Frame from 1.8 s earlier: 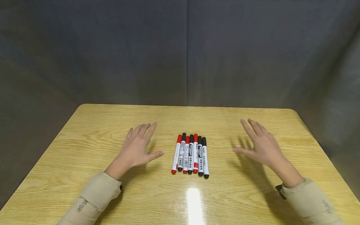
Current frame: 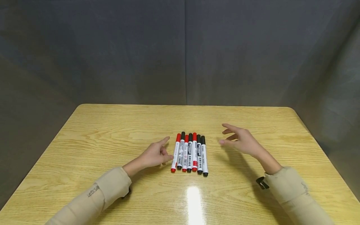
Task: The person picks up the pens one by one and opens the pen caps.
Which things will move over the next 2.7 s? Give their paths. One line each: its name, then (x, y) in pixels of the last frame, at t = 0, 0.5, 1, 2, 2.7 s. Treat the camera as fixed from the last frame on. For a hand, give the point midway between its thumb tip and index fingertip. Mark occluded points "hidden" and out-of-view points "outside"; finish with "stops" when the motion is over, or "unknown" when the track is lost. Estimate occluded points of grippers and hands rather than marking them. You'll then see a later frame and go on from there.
white marker with red end: (175, 155) (175, 155) (171, 152) (169, 142) (171, 139)
red marker cap: (178, 137) (178, 137) (178, 137) (178, 134) (183, 128)
right hand: (219, 132) (217, 132) (216, 133) (214, 134) (211, 131)

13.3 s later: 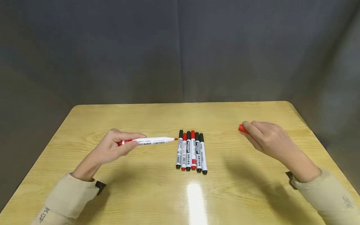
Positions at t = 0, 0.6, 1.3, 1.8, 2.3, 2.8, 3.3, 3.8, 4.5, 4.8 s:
white marker with red end: hidden (123, 137) (88, 144) (75, 142) (70, 142) (68, 142) (69, 141) (74, 146) (79, 150) (80, 151)
red marker cap: hidden (251, 129) (257, 134) (258, 131) (260, 130) (261, 129) (259, 130) (259, 130) (259, 128) (260, 125)

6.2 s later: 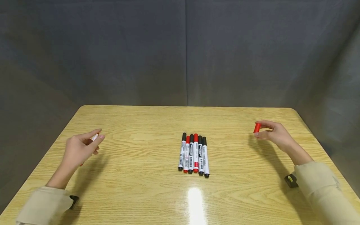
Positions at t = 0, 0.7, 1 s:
left hand: (109, 132) (122, 133) (123, 133)

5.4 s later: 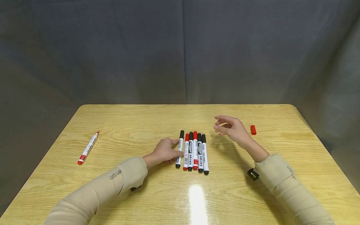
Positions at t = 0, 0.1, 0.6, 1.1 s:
white marker with black end: (180, 151) (180, 151) (179, 148) (181, 143)
black marker cap: (182, 134) (183, 134) (183, 130) (185, 123)
left hand: (182, 145) (182, 145) (180, 142) (182, 137)

